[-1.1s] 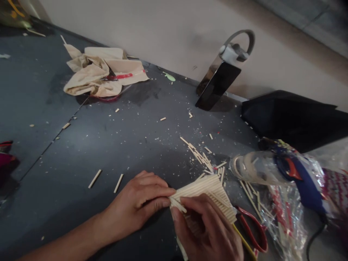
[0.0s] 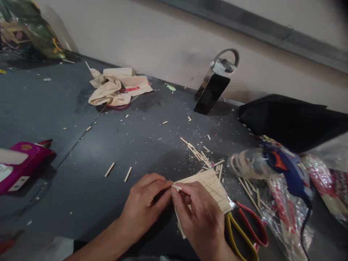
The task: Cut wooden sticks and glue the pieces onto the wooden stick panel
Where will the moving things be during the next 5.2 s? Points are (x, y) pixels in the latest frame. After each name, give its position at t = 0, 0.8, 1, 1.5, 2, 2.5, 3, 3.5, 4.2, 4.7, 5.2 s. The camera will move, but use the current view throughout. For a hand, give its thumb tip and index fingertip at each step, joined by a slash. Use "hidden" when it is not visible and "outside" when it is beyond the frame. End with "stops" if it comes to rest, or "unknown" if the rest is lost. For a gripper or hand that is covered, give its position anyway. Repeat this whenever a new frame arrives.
wooden stick panel: (203, 197) (201, 198) (202, 199) (204, 207) (197, 208) (188, 210) stops
short wooden stick piece: (177, 187) (177, 186) (175, 186) (174, 184) (168, 175) (163, 168) (161, 169) (159, 167) (161, 170) stops
left hand: (171, 189)/(175, 186) (170, 190)/(174, 187) (168, 194)/(172, 183) (162, 207)/(163, 194) (174, 201)/(169, 182) (171, 181)/(167, 178) (167, 179)/(164, 185) (170, 180)/(164, 183) (166, 183)/(166, 178) (161, 183)/(161, 184) (161, 182)/(161, 184)
right hand: (176, 190)/(173, 188) (173, 189)/(174, 191) (172, 195)/(178, 186) (262, 217)/(257, 203) (233, 233)/(227, 213) (221, 238)/(218, 223) (220, 238)/(218, 224) (220, 238)/(218, 224) (220, 239)/(217, 224) (220, 237)/(216, 224) (222, 242)/(215, 225)

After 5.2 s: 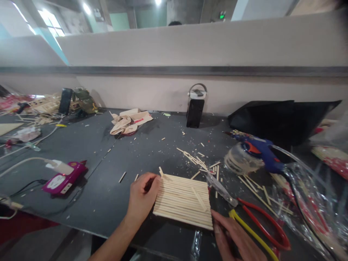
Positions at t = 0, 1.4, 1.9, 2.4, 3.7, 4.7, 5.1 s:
blue hot glue gun: (262, 151) (262, 151) (262, 151) (266, 157) (196, 169) (190, 170) (191, 170)
left hand: (159, 178)/(161, 182) (164, 176)/(167, 177) (164, 173)/(167, 171) (160, 168)/(162, 171) stops

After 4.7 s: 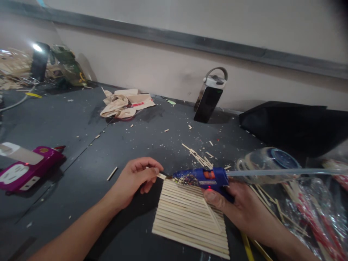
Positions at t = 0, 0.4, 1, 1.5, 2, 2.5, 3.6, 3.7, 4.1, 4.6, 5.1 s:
right hand: (203, 190)/(190, 182) (203, 190)/(191, 182) (204, 191)/(190, 183) (205, 188)/(199, 191) (205, 189)/(197, 190) (204, 190)/(190, 180) (205, 188)/(192, 179) (205, 189)/(192, 181) stops

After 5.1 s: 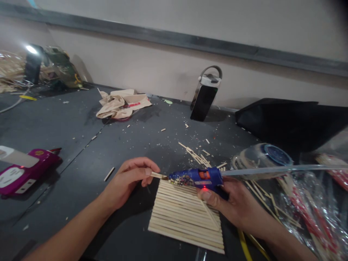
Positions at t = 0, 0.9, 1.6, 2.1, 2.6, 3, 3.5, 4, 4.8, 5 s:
wooden stick panel: (186, 215) (186, 215) (186, 215) (186, 215) (186, 215) (186, 215) (180, 209) (180, 214) stops
blue hot glue gun: (202, 178) (202, 178) (298, 159) (294, 159) (291, 160) stops
short wooden stick piece: (156, 175) (156, 175) (155, 174) (159, 174) (160, 175) (160, 175) (162, 175) (167, 177) stops
left hand: (153, 170)/(160, 173) (153, 171)/(160, 173) (153, 174)/(161, 170) (157, 180)/(164, 172) (159, 179)/(164, 171) (161, 174)/(163, 168) (156, 181)/(161, 168) (159, 186)/(165, 174) (159, 184)/(167, 176) (159, 184)/(167, 177)
right hand: (199, 189)/(185, 180) (199, 189)/(186, 179) (286, 165)/(290, 175) unknown

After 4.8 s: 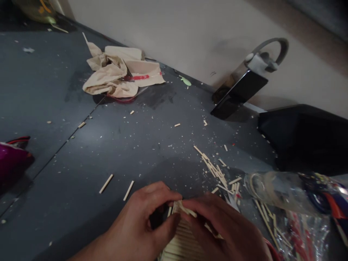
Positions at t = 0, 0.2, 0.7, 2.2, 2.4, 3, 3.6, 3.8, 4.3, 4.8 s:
short wooden stick piece: (188, 210) (188, 211) (188, 210) (186, 213) (186, 214) (186, 213) (186, 214) (181, 212) (183, 210) (183, 210)
left hand: (174, 214)/(186, 207) (175, 215)/(187, 208) (174, 215)/(185, 208) (177, 217)/(186, 207) (176, 217)/(186, 208) (178, 217)/(187, 208) (176, 216)/(185, 209) (176, 218)/(184, 209) (176, 220)/(181, 202) (182, 217)/(187, 203)
right hand: (189, 215)/(182, 208) (189, 216)/(181, 209) (190, 215)/(183, 207) (186, 218)/(181, 212) (187, 217)/(181, 211) (186, 217)/(180, 210) (186, 216)/(182, 212) (183, 226)/(186, 202) (229, 229)/(222, 212) (220, 234)/(205, 223)

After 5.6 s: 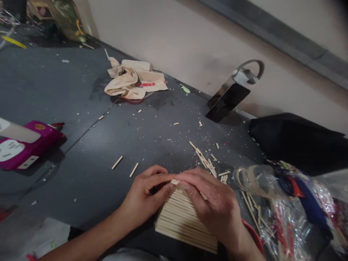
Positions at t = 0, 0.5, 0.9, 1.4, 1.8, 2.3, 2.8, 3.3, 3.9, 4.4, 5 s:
wooden stick panel: (189, 216) (188, 216) (188, 217) (188, 216) (188, 216) (188, 216) (189, 218) (195, 221) (194, 218) (210, 227) (226, 247)
short wooden stick piece: (175, 182) (173, 183) (173, 183) (174, 183) (174, 182) (174, 182) (173, 182) (174, 182) (172, 181) (183, 191) (189, 209)
left hand: (173, 185)/(181, 180) (173, 188)/(179, 179) (173, 189)/(179, 181) (173, 184)/(180, 181) (172, 186)/(180, 181) (172, 185)/(180, 180) (173, 186)/(178, 179) (175, 190)/(178, 180) (174, 192)/(174, 178) (189, 228)/(183, 196) outside/(217, 251)
right hand: (185, 182)/(172, 181) (185, 183)/(171, 183) (184, 183)/(172, 182) (185, 182)/(173, 182) (185, 182)/(172, 182) (184, 183)/(172, 182) (193, 187)/(182, 178) (235, 223)/(225, 215) (234, 228)/(225, 214) (233, 225)/(223, 199) (240, 224)/(238, 197)

